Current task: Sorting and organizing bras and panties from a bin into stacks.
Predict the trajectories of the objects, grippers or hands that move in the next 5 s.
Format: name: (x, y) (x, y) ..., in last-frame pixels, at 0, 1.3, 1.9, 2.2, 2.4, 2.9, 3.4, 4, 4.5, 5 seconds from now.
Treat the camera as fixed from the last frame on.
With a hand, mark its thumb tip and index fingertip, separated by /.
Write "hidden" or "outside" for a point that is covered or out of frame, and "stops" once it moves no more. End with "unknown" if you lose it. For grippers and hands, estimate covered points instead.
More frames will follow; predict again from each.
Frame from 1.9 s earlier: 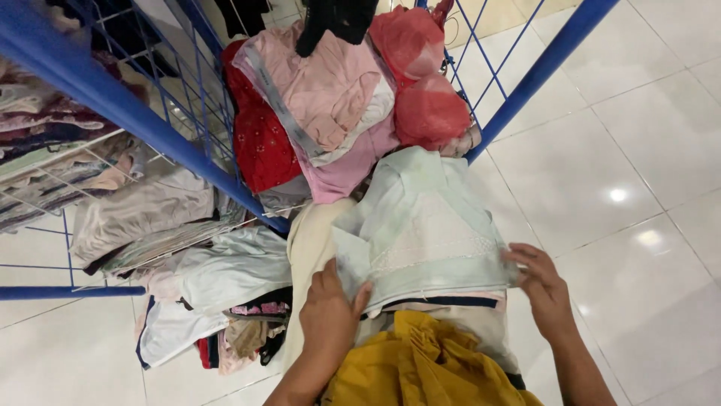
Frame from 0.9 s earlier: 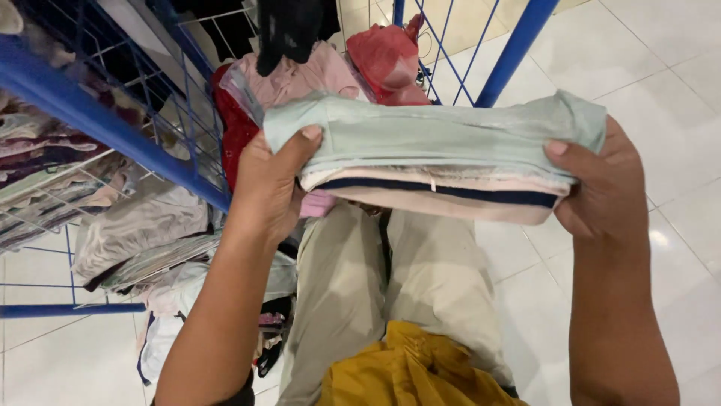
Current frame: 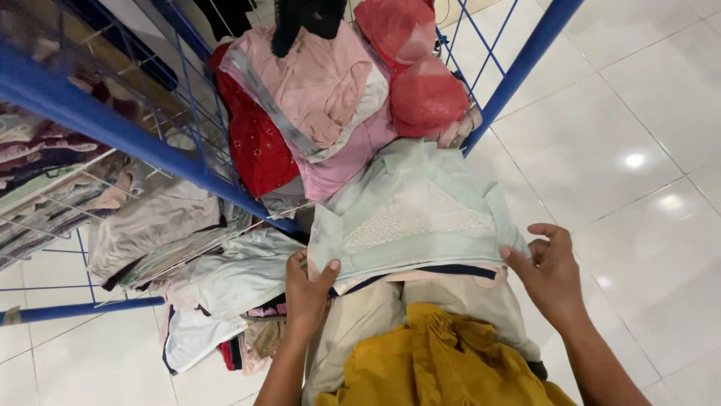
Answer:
plain off-white panties: (242, 271) (260, 263) (247, 258) (290, 206) (396, 209) (426, 165) (410, 218) (403, 220) stops
left hand: (334, 264)/(316, 254) (272, 289)/(266, 282) (227, 264)/(219, 261) (334, 234)/(315, 220) (381, 241)/(381, 217) (278, 152)/(284, 119) (334, 290)/(340, 262) (395, 243)/(384, 197) (351, 230)/(352, 207) (261, 286)/(233, 306)
right hand: (503, 253)/(530, 234) (404, 220)/(410, 191) (406, 225)/(409, 195) (364, 265)/(379, 197) (428, 221)/(423, 187) (587, 112)/(558, 79) (519, 267)/(495, 239) (412, 231)/(424, 177) (439, 203)/(457, 166) (432, 201)/(455, 166)

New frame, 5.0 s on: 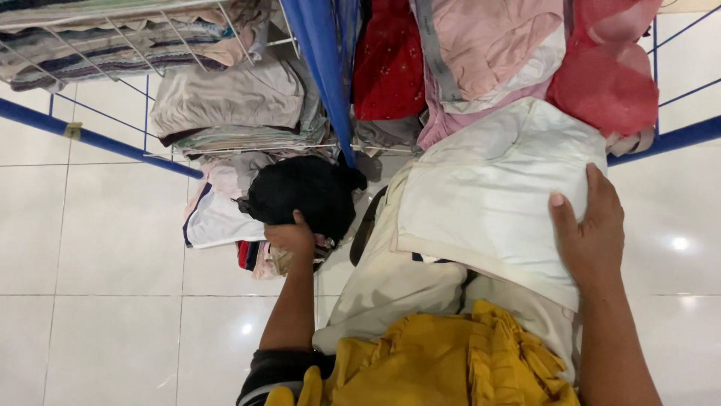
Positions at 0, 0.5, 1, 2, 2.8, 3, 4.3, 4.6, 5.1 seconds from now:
plain black panties: (302, 194) (308, 195) (352, 169) (554, 120) (468, 195) stops
black panties with pink trim: hidden hidden hidden hidden hidden hidden (495, 223) (501, 231) (571, 102)
left hand: (296, 210)/(264, 218) (278, 199)/(272, 202) (346, 167)/(354, 164) (423, 97)/(424, 87) (361, 198)/(360, 188) (337, 174)/(338, 160) (640, 214)/(615, 197) (601, 208)/(596, 204) (448, 102)/(463, 88)
right hand: (554, 195)/(591, 169) (540, 193)/(577, 168) (398, 248)/(425, 198) outside (529, 263)/(541, 214) (523, 249)/(544, 209) (650, 233)/(693, 216) (656, 237)/(601, 217) outside

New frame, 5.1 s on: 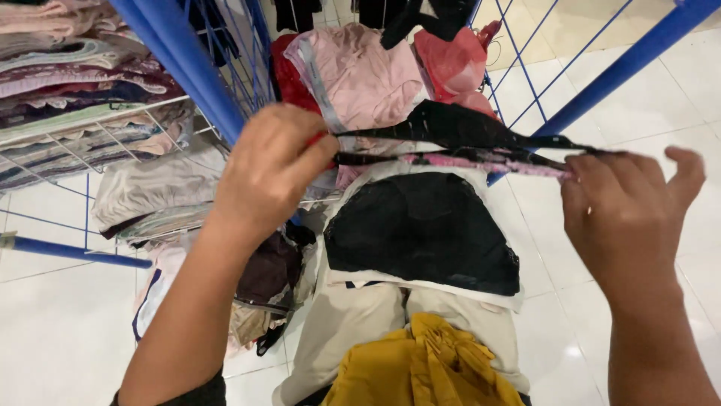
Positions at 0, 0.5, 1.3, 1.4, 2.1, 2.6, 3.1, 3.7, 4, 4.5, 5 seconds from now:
black panties with pink trim: (456, 141) (489, 231) (489, 231) (489, 231) (489, 231) (489, 231) (489, 231) hidden hidden hidden hidden
dark brown panties with lace trim: (270, 271) (270, 271) (253, 268) (250, 264) (210, 254) (362, 222) (431, 171) (421, 216) (439, 215) stops
beige panties with lace panels: hidden hidden hidden hidden hidden (241, 275) (241, 275) (241, 275) (241, 275) (226, 285) (221, 287)
left hand: (323, 157)/(329, 147) (303, 291)/(305, 273) (244, 290)/(244, 299) (242, 286)/(243, 294) (191, 258)/(201, 252) (366, 239)/(367, 236) (344, 167)/(342, 160) (339, 228)/(313, 220) (375, 244)/(364, 213) (258, 303)/(237, 296) (258, 308)/(257, 316)
right hand: (562, 175)/(571, 174) (371, 281)/(368, 273) (278, 288)/(266, 275) (269, 297)/(256, 272) (236, 269)/(240, 224) (405, 225)/(428, 173) (553, 190)/(537, 157) (503, 284)/(482, 231) (425, 231)/(433, 189) (261, 285)/(248, 268) (278, 295)/(263, 282)

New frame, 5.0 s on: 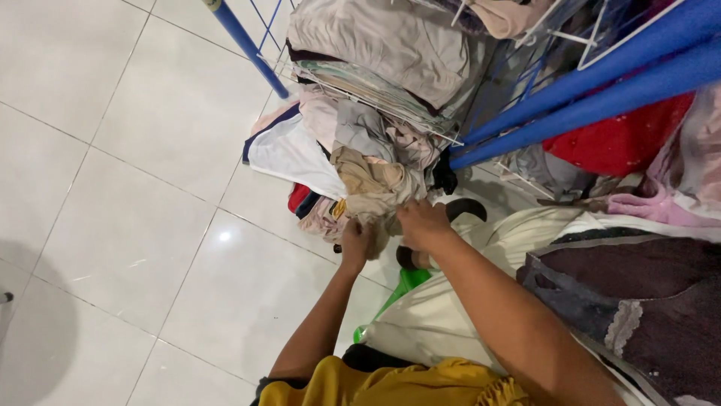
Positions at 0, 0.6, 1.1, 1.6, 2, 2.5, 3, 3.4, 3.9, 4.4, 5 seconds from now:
beige panties with lace panels: (372, 192) (384, 189) outside (720, 330) outside (714, 329) (711, 325) (690, 304) (678, 298) stops
pink and taupe panties: hidden hidden hidden (394, 202) (394, 202) (394, 202) (394, 202) (394, 202) (394, 202) (381, 196) (388, 215)
left hand: (369, 222)/(362, 226) (370, 188)/(379, 190) outside/(720, 170) (579, 279)/(563, 275) (624, 276)/(614, 253) (623, 288)/(613, 270) (616, 276)/(593, 261) (604, 268)/(584, 239) (479, 237)/(470, 213) (376, 211)/(359, 206) (371, 204)/(378, 192)
right hand: (410, 234)/(401, 209) (427, 223)/(414, 214) outside outside outside outside outside outside (631, 282)/(643, 252) (411, 239)/(396, 223) (401, 203)/(397, 188)

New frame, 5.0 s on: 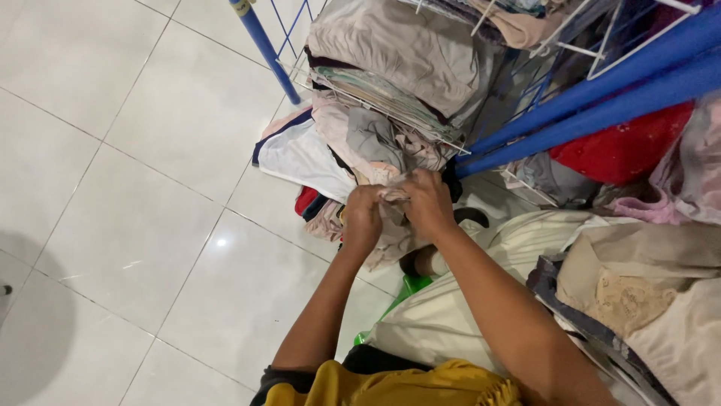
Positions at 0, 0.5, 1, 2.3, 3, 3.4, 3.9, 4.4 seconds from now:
pink and taupe panties: (392, 214) (427, 222) (695, 345) outside (715, 348) outside outside outside
left hand: (376, 202)/(383, 190) (395, 184)/(410, 183) (503, 257)/(583, 310) outside (636, 353)/(659, 319) outside outside outside
right hand: (405, 204)/(402, 189) (498, 217)/(506, 196) outside outside outside outside outside outside

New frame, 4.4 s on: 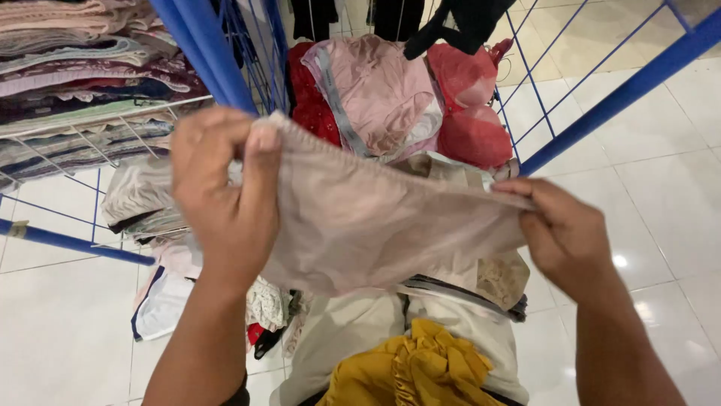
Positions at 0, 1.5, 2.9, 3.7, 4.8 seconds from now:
pink and taupe panties: (372, 220) (415, 243) stops
stack of pink and grey panties: (372, 96) (366, 94) (368, 80) (365, 74) (401, 66)
left hand: (269, 122)/(267, 138) (307, 258)/(314, 254) (381, 164)/(390, 148) (350, 72)/(358, 57) (343, 14)/(346, 8)
right hand: (526, 208)/(502, 185) (373, 149)/(368, 120) (361, 138)/(375, 114) (406, 95)/(394, 76) (474, 68)/(475, 36)

